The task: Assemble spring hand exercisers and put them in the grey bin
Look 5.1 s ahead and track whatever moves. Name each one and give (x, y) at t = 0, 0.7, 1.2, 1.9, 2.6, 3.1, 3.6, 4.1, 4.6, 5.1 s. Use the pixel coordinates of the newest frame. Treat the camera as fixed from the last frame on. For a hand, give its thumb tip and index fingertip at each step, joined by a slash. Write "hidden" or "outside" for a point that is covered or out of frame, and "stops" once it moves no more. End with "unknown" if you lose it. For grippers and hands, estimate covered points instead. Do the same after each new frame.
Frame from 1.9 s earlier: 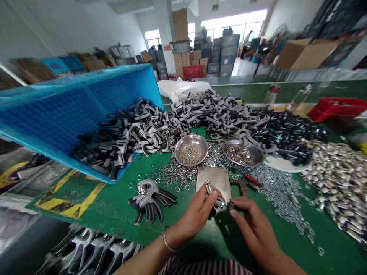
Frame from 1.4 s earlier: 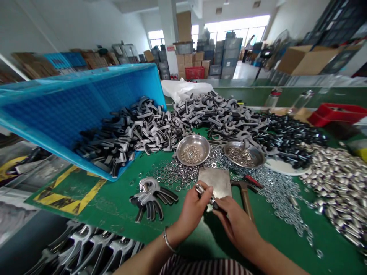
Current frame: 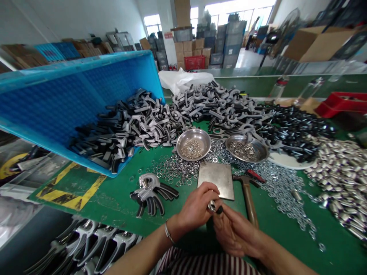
grey and black gripper handle with adjuster socket: (210, 201) (212, 201) (213, 188) (214, 175) stops
steel coil spring: (211, 205) (206, 193) (210, 192) (226, 172) (226, 172) (226, 172) (226, 172) (226, 172) (226, 172) (230, 175)
adjusting screw with black knob: (219, 209) (217, 201) (220, 193) (224, 183) stops
wooden-handled claw hammer: (250, 203) (250, 203) (250, 203) (256, 204) (250, 197) (249, 194) (255, 206) (252, 184) (248, 181) (260, 198)
left hand: (220, 198)/(219, 201) (215, 190)/(215, 195) (218, 191)/(218, 196) (238, 155)/(237, 155) (243, 147)/(245, 149) (239, 211)/(239, 213) (215, 168)/(215, 171) (225, 185)/(213, 160) (225, 170)/(218, 151) (224, 133)/(222, 130)
right hand: (220, 200)/(217, 226) (218, 197)/(216, 215) (218, 200)/(216, 213) (253, 216)/(254, 212) (248, 206)/(251, 207) (244, 212)/(236, 213) (251, 203)/(247, 209) (253, 188)/(250, 189) (246, 184)/(240, 174) (230, 177)/(227, 176)

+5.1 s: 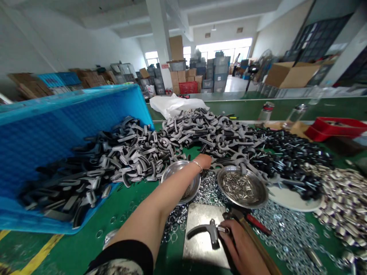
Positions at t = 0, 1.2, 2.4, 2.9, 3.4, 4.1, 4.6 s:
grey and black gripper handle with adjuster socket: (204, 228) outside (204, 238) (204, 238) (204, 238) (206, 241) (207, 245)
grey and black hooked gripper handle: hidden outside (211, 218) (216, 208) (212, 216) (205, 216) (207, 219)
steel coil spring: (224, 230) (215, 266) (212, 228) (214, 224) (214, 224) (213, 225) (214, 230)
adjusting screw with black knob: (216, 245) (216, 245) (216, 245) (216, 245) (216, 245) (218, 253) (219, 256)
left hand: (215, 163)/(213, 159) outside (216, 222)/(205, 216) (233, 186)/(233, 189) (212, 213)/(213, 210) (196, 227)/(198, 227) (199, 229)/(201, 229)
right hand: (224, 232)/(221, 228) outside (241, 196)/(241, 197) (239, 185)/(237, 184) (241, 223)/(237, 220) (218, 217)/(219, 218) (220, 259)/(223, 257)

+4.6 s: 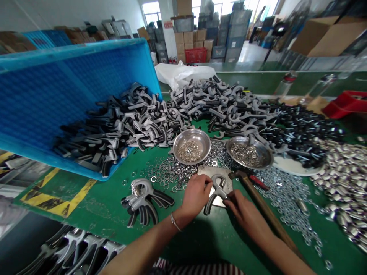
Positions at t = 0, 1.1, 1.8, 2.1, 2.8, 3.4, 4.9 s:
grey and black gripper handle with adjuster socket: (213, 196) (214, 189) (211, 188) (209, 187) (211, 191) (211, 192) (211, 195)
grey and black hooked gripper handle: (216, 177) hidden hidden (220, 184) (224, 198) (222, 200) (223, 193)
steel coil spring: (222, 183) hidden hidden (212, 176) stops
adjusting screw with black knob: (226, 200) (229, 200) hidden hidden hidden hidden (201, 185)
wooden-handled claw hammer: (264, 208) (250, 197) (264, 225) stops
red-handled screwdriver: (256, 181) (256, 181) (261, 184) (259, 182) (236, 176) (227, 178) hidden
left hand: (210, 182)/(211, 182) (219, 197)/(211, 172) unknown
right hand: (227, 202)/(229, 202) (259, 211)/(244, 189) (272, 192)/(269, 186) (271, 191)/(271, 189) (230, 173)/(232, 176) (220, 178)/(224, 179) (188, 152)/(189, 147)

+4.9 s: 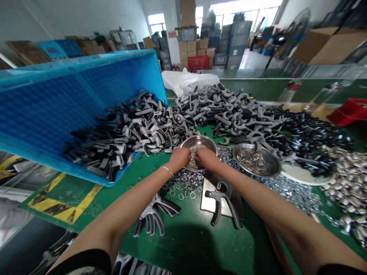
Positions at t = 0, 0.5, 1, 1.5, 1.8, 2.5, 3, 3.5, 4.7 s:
grey and black gripper handle with adjuster socket: (218, 204) (218, 204) (218, 205) (217, 209) (218, 209) (217, 204) (217, 204) (217, 204) (221, 197)
left hand: (191, 155)/(190, 157) (199, 173)/(200, 173) (223, 194)/(220, 195) (217, 205)/(223, 195) (217, 208)/(224, 197) (205, 180)/(207, 178) (190, 157)/(191, 159) (191, 156)/(191, 156) (222, 207)/(224, 205)
right hand: (194, 158)/(195, 153) (223, 165)/(223, 166) (233, 189)/(232, 193) (226, 197)/(224, 196) (231, 204)/(221, 197) (244, 207)/(227, 195) (272, 237)/(268, 224) (268, 225)/(268, 221) (235, 185)/(234, 185)

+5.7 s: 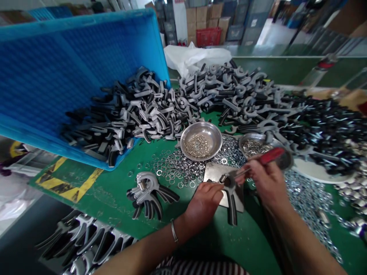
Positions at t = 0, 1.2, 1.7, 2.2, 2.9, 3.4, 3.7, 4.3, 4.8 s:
grey and black hooked gripper handle: (231, 199) (231, 198) (230, 196) (231, 197) (236, 203) (232, 203) (231, 200) (233, 207) (234, 203)
wooden-handled claw hammer: (271, 225) (271, 225) (278, 229) (280, 231) (285, 234) (280, 229) (266, 200) (255, 211) (288, 232)
red-handled screwdriver: (266, 159) (291, 166) (299, 207) stops
left hand: (222, 199)/(224, 196) (222, 188)/(223, 187) (227, 173)/(225, 174) (225, 176)/(224, 176) (241, 237)/(241, 238) (221, 197)/(223, 197) (221, 197)/(224, 195) (206, 188)/(208, 187) (220, 188)/(220, 187)
right hand: (256, 163)/(252, 164) (281, 173)/(277, 178) (278, 218)/(270, 212) unknown

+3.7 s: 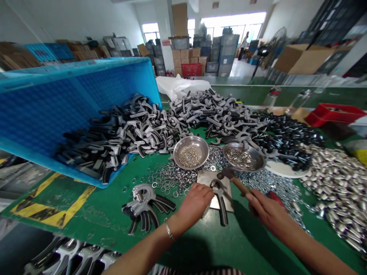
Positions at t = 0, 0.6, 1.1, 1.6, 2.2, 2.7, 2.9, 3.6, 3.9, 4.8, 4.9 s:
wooden-handled claw hammer: (245, 192) (238, 201) (266, 218) (268, 220) (267, 219) (267, 221) (266, 220) (265, 221) (266, 223) (241, 202) (246, 198)
left hand: (213, 198)/(215, 197) (199, 190)/(200, 189) (211, 189)/(211, 189) (218, 190)/(216, 191) (213, 202)/(220, 193) (212, 202)/(220, 191) (210, 202)/(219, 192) (210, 202)/(221, 192) (210, 199)/(221, 192) (206, 209)/(207, 209) (207, 209)/(206, 209)
right hand: (246, 198)/(243, 199) (241, 206)/(241, 216) (260, 222)/(258, 228) (257, 221)/(257, 230) (257, 220)/(256, 231) (258, 220)/(256, 229) (258, 221)/(257, 231) (258, 222)/(257, 231) (260, 222)/(256, 229) (243, 206)/(246, 214) (246, 206)/(248, 216)

